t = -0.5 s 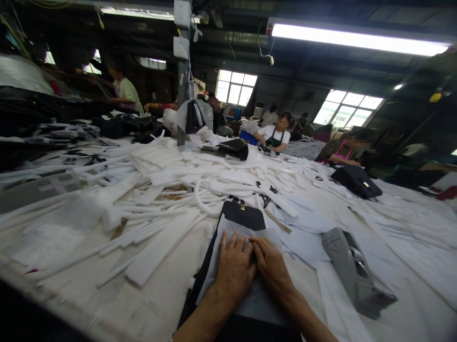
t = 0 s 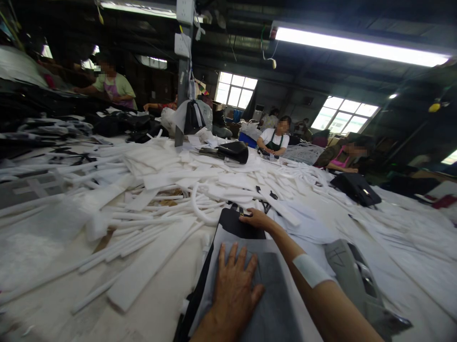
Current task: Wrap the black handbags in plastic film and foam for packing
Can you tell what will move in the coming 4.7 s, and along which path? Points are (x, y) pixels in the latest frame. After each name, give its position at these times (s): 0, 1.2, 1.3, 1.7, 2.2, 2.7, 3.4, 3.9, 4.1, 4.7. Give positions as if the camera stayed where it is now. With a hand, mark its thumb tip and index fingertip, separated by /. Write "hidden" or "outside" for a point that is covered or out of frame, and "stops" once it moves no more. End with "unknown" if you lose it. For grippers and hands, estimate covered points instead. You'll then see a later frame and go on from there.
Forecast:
short white foam rod: hidden hidden hidden hidden (191, 204) (235, 238) (240, 243) (235, 248) stops
left hand: (265, 286)/(260, 257) (265, 285)/(251, 254) (265, 284)/(251, 254) unknown
right hand: (242, 217)/(247, 212) (256, 246)/(260, 256) (256, 246)/(262, 257) (178, 221)/(179, 225) (205, 213)/(202, 208) (256, 246)/(250, 247) (251, 250)/(244, 252) (251, 250)/(243, 247) (251, 251)/(242, 249) (253, 253)/(242, 246)

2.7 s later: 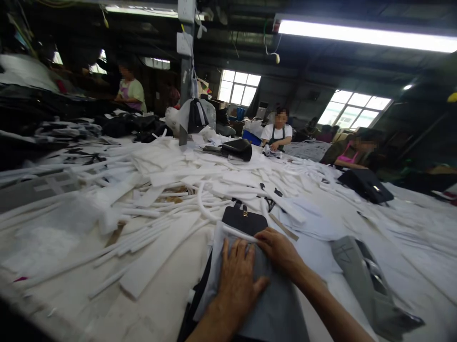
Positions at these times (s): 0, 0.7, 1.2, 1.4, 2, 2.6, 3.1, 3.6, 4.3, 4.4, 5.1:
black handbag: (243, 280) (243, 280) (243, 280) (243, 280) (243, 280) (243, 280) (249, 271) (244, 279) (241, 319) (242, 320) (246, 327)
short white foam rod: (239, 234) (244, 238) (239, 243) (243, 244) (241, 242) (243, 241) (249, 244) (251, 243) hidden hidden hidden
left hand: (269, 278)/(256, 248) (257, 262)/(252, 240) (256, 262)/(253, 240) (253, 261)/(254, 250) (240, 263)/(248, 257) (238, 256)/(244, 239) (244, 253)/(245, 242) (241, 253)/(246, 242) (220, 250)/(228, 239) (219, 249)/(226, 237) (228, 249)/(240, 241)
right hand: (260, 241)/(254, 242) (255, 244)/(248, 247) (255, 244)/(247, 242) (255, 246)/(246, 244) (257, 248)/(246, 241) (258, 247)/(248, 241) (245, 211)/(248, 211) (253, 219)/(253, 218) (259, 281)/(246, 274) (259, 282)/(246, 276) (256, 293)/(244, 292)

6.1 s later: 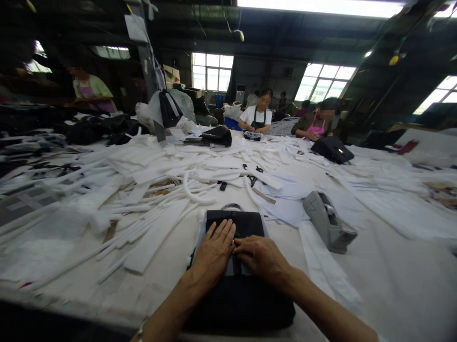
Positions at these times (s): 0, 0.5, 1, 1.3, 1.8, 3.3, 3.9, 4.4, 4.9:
black handbag: (239, 274) (234, 266) (234, 266) (234, 266) (236, 251) (235, 257) (234, 258) (234, 261) (235, 257)
long plastic film strip: hidden hidden hidden hidden hidden (336, 280) (325, 277) (328, 294) (314, 262)
left hand: (231, 241)/(237, 226) (204, 246)/(206, 229) (200, 242)/(197, 227) (232, 236)/(242, 233) (244, 202)/(242, 205) (243, 202)/(237, 211) stops
right hand: (241, 251)/(233, 254) (231, 259)/(229, 238) (229, 260)/(229, 239) (232, 257)/(228, 239) (231, 261)/(229, 245) (334, 251)/(339, 263) (317, 259)/(325, 266) (304, 262)/(288, 246) (284, 243)/(290, 245)

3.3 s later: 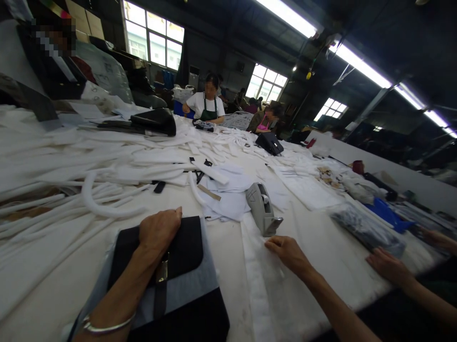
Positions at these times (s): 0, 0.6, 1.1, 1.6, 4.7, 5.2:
black handbag: (163, 290) (161, 291) (162, 295) (165, 288) (168, 283) (174, 281)
long plastic film strip: (268, 271) (259, 275) (260, 291) (250, 263) hidden hidden
left hand: (179, 211)/(173, 222) (179, 210)/(173, 222) (179, 210)/(173, 223) (177, 211)/(171, 221) (120, 201)/(129, 187) (147, 201)/(153, 186)
right hand: (268, 242)/(270, 252) (253, 259)/(260, 263) (242, 262)/(228, 251) (225, 248)/(231, 247) unknown

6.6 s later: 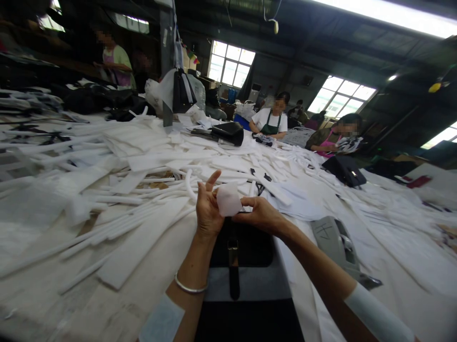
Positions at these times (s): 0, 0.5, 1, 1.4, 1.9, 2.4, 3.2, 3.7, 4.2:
black handbag: (241, 283) (233, 267) stops
long plastic film strip: (228, 200) (233, 242) (236, 272) (241, 284) (241, 263) (238, 247) (238, 241) stops
left hand: (201, 180)/(219, 173) (202, 180)/(218, 177) (232, 188)/(240, 197) (242, 253)/(254, 250) (238, 273)/(250, 263) (236, 271)/(246, 264) (240, 264)/(244, 266) (232, 265)/(239, 267) (236, 264)/(242, 267)
right hand: (235, 218)/(233, 214) (243, 257)/(232, 265) (244, 277)/(229, 270) (249, 286)/(228, 277) (259, 225)/(247, 222) (244, 220)/(239, 227) (245, 216)/(237, 221) (241, 214)/(243, 217) (243, 218)/(238, 221)

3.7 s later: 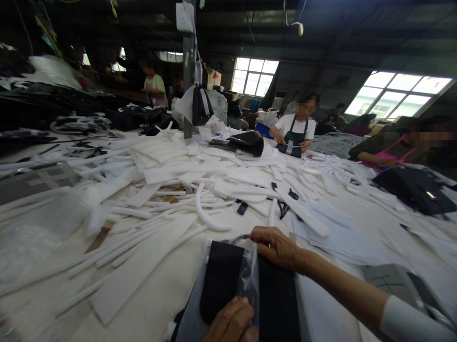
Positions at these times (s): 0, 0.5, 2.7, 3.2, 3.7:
right hand: (255, 245)/(259, 249) (257, 254)/(250, 256) (258, 255)/(249, 258) (251, 249)/(253, 257) (251, 240)/(252, 247)

